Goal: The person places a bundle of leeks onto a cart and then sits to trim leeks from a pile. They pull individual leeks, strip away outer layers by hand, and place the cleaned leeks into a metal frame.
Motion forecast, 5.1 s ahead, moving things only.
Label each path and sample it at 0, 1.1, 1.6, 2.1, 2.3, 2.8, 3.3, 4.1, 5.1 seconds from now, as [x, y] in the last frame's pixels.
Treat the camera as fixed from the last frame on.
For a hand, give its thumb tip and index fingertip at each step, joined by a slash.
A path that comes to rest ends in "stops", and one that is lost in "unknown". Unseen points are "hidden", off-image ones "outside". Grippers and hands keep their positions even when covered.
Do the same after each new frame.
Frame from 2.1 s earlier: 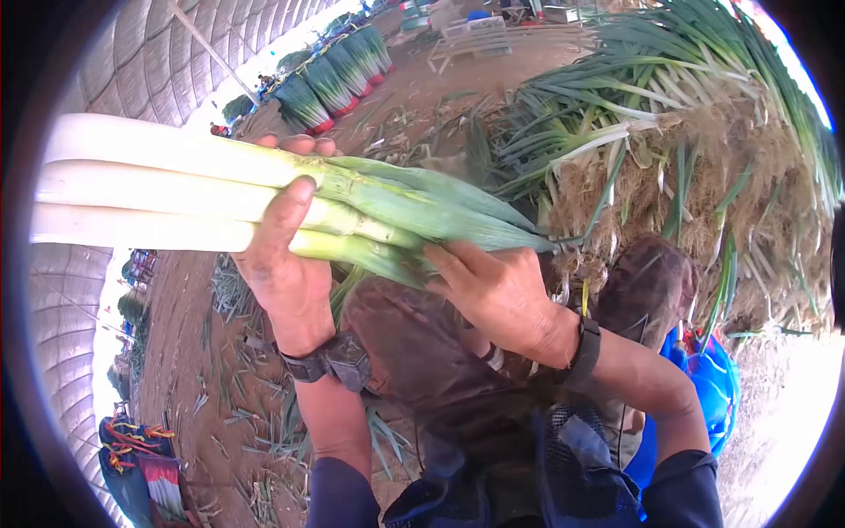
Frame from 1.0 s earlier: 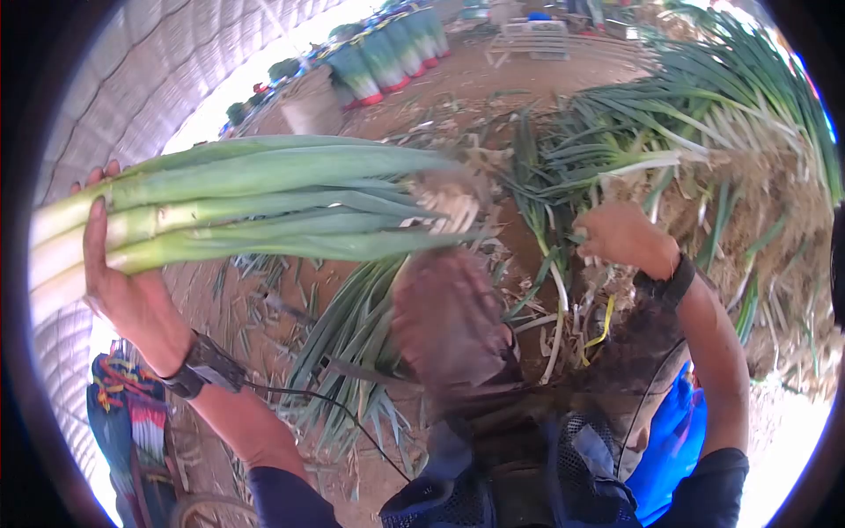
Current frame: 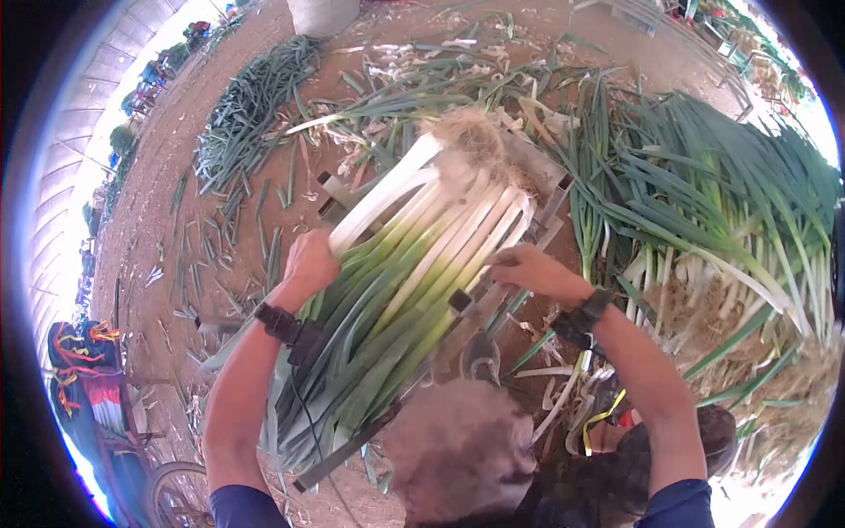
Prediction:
bunch of three peeled leeks: [333, 251] [357, 232] [366, 230] [383, 227] [383, 227] [383, 227] [383, 227] hidden hidden
small bunch of leeks with roots: hidden hidden hidden [711, 256] [722, 261] [641, 245] [594, 284] [593, 192] [551, 360]
left hand: [331, 256]/[332, 246] [352, 254]/[338, 234] [354, 253]/[337, 237] [290, 322]/[291, 290] [278, 361]/[277, 330] [452, 526]/[460, 501] [603, 430]/[603, 411] [578, 413]/[578, 397] [556, 471]/[552, 472]
right hand: [493, 275]/[489, 268] [401, 188]/[432, 176] [471, 243]/[469, 239] [723, 260]/[723, 245] [748, 291]/[749, 279] [655, 304]/[657, 298] [580, 334]/[590, 327] [604, 226]/[606, 223] [537, 425]/[545, 426]

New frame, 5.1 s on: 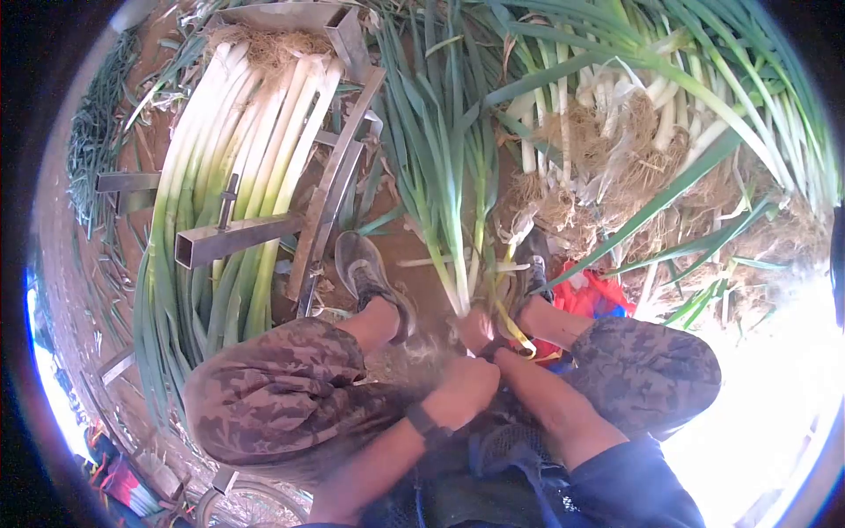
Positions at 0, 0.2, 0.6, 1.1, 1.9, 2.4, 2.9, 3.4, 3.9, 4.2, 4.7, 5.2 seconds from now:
small bunch of leeks with roots: [449, 238] [452, 226] [465, 193] [696, 251] [674, 502] [567, 484] [597, 505] [509, 453] outside [545, 480] outside [542, 482]
left hand: [481, 383]/[479, 384] [481, 374]/[478, 375] [452, 352]/[448, 350] [494, 390]/[495, 363] [649, 490]/[684, 454] [566, 519]/[614, 467] [581, 474]/[609, 421] [520, 501]/[554, 443] outside/[564, 483] outside/[560, 485] outside/[542, 482] [531, 521]/[597, 445]
right hand: [455, 320]/[467, 317] [454, 316]/[466, 310] [484, 270]/[493, 263] [781, 273]/[778, 268] [739, 515]/[733, 520] unknown

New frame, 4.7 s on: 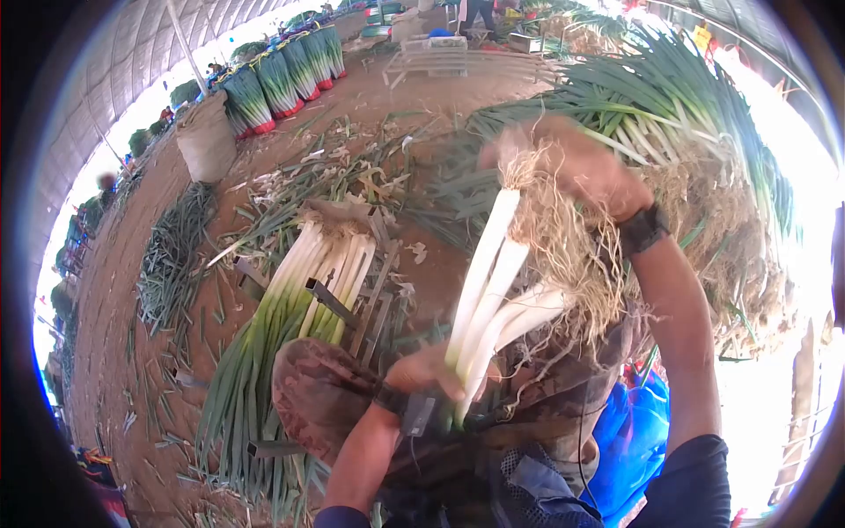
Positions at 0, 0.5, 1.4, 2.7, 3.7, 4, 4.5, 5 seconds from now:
small bunch of leeks with roots: [470, 346] [457, 320] [448, 271] [163, 334] [72, 370] [203, 337] [280, 304] [286, 296]
left hand: [460, 402]/[492, 377] [461, 347]/[480, 300] [497, 273]/[421, 221] [139, 341]/[79, 237] [74, 358]/[50, 310] [195, 351]/[188, 317] [275, 331]/[266, 297] [287, 305]/[277, 278]
right hand: [522, 167]/[495, 153] [488, 287]/[457, 261] [372, 173]/[372, 144] [387, 313]/[380, 285] [401, 297]/[405, 282] [416, 336]/[417, 324] [526, 192]/[523, 180] [579, 198]/[583, 191]

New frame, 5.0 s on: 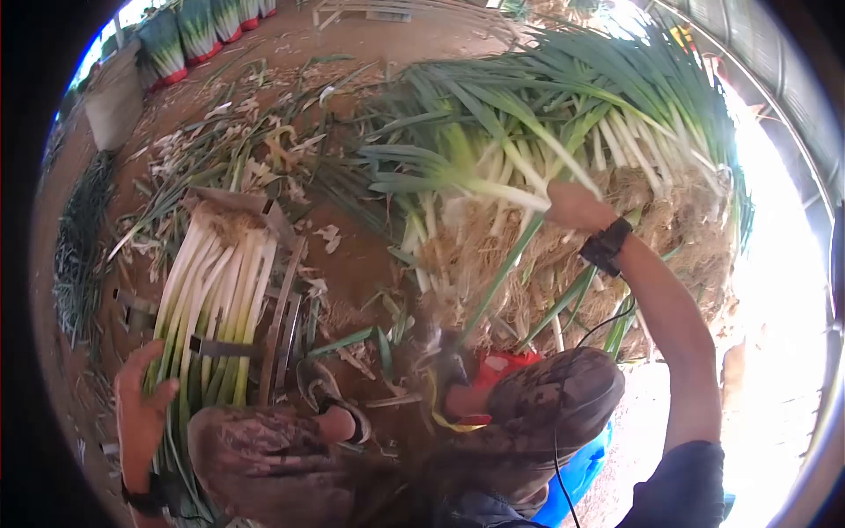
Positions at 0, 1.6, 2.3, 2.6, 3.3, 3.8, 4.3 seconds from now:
few thin leeks: [482, 187] [366, 278] [349, 277] stops
left hand: [174, 392]/[153, 353] [83, 431]/[78, 421] [329, 386]/[326, 370] [310, 361]/[311, 352] [364, 360]/[364, 350] [372, 360]/[370, 351] [387, 362]/[386, 353]
right hand: [552, 211]/[557, 200] [383, 375]/[378, 361] [393, 392]/[399, 390] [411, 375]/[419, 370] [368, 336]/[375, 327] [516, 202]/[519, 185] [565, 239]/[573, 237]

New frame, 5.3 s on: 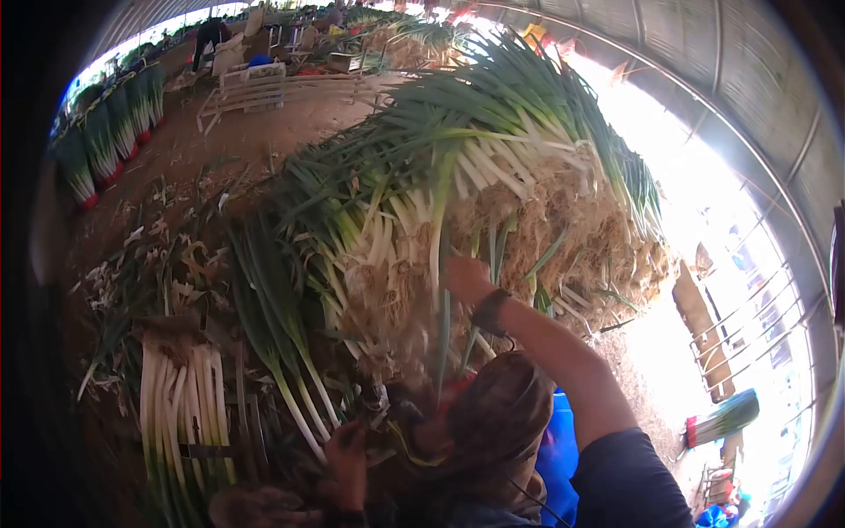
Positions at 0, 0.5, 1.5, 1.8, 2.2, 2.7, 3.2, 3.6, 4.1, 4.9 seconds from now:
thick bunch of leeks with roots: hidden hidden [413, 174] [413, 174] [391, 204] [354, 237] [295, 388] [295, 375] [286, 374] [287, 379]
right hand: [446, 277]/[452, 274] [425, 282]/[420, 276] [424, 202]/[441, 202] [406, 209]/[417, 213] [399, 241]/[407, 236] [357, 288]/[373, 271] [374, 387]/[371, 381] [363, 241]/[382, 209] [385, 237]/[388, 217] [355, 280]/[351, 266]

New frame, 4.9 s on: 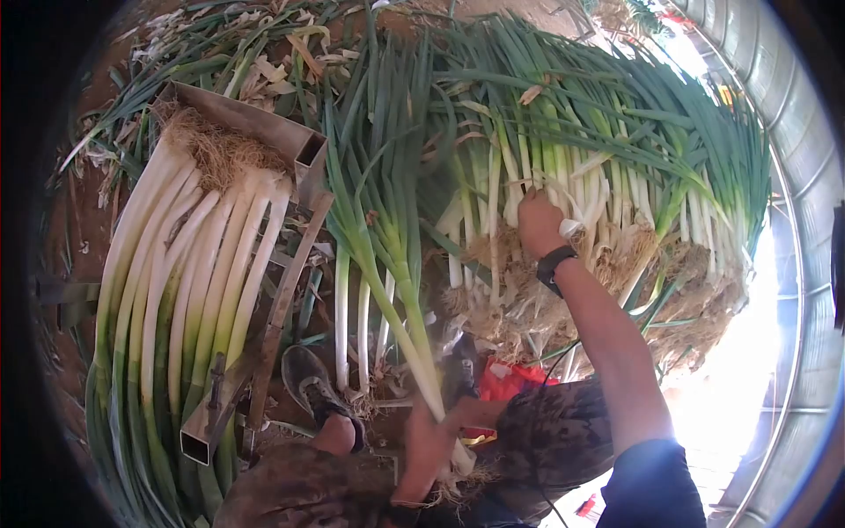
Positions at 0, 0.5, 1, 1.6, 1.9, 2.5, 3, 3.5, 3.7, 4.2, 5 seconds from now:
thick bunch of leeks with roots: [396, 304] [401, 306] [398, 311] [400, 320] [418, 335] [452, 339] [411, 309] [442, 346] [466, 402] outside outside
left hand: [457, 414]/[443, 393] [454, 413]/[440, 398] [455, 416]/[441, 399] [460, 414]/[449, 399] [467, 404]/[457, 393] [454, 438]/[460, 420] [458, 411]/[450, 399] [471, 430]/[471, 416] [470, 466]/[474, 451] outside outside/[597, 517]
right hand: [527, 213]/[532, 194] [516, 215]/[524, 196] [505, 196]/[515, 199] [481, 255]/[497, 247] [483, 348]/[492, 307] [484, 303]/[481, 290] [493, 207]/[498, 202] [476, 422]/[474, 403] [493, 486]/[486, 459] outside outside

